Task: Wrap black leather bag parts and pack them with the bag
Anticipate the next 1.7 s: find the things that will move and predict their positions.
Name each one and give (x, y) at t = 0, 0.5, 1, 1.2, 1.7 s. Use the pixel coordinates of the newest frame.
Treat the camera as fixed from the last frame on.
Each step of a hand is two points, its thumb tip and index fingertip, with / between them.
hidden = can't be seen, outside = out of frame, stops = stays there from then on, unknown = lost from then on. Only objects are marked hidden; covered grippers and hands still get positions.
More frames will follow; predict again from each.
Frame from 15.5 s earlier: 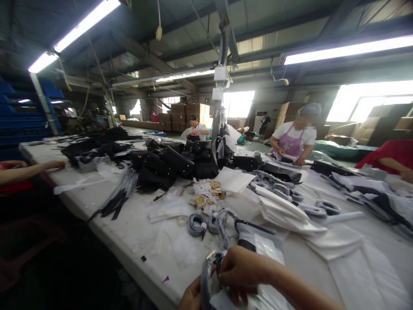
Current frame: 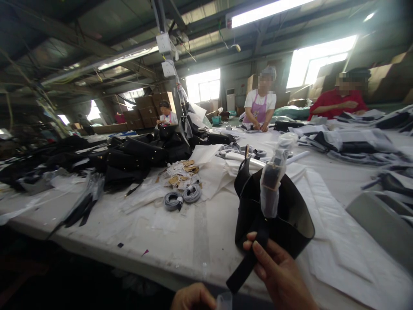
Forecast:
clear plastic sleeve: hidden hidden (236, 282) (239, 269) (245, 254)
right hand: (252, 243)/(247, 237) (250, 245)/(244, 240) (244, 248)/(235, 246) (251, 241)/(237, 242) (258, 237)/(243, 234)

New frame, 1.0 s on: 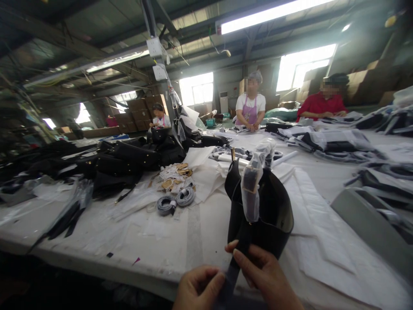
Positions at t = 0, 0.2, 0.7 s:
clear plastic sleeve: (227, 284) (230, 271) (236, 255)
left hand: (224, 273)/(226, 280) (234, 254)/(235, 259) (242, 232)/(242, 232)
right hand: (234, 249)/(227, 247) (240, 242)/(228, 243) (247, 237)/(235, 235)

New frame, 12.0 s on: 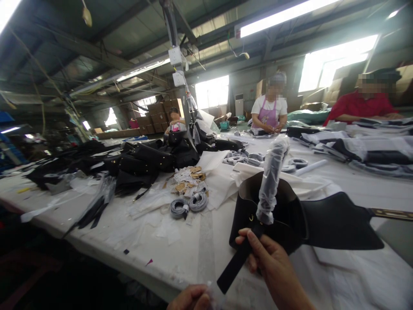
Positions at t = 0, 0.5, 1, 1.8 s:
clear plastic sleeve: hidden hidden (230, 276) (241, 260)
right hand: (248, 232)/(238, 233) (247, 232)/(237, 235) (244, 233)/(233, 237) (256, 245)/(243, 252)

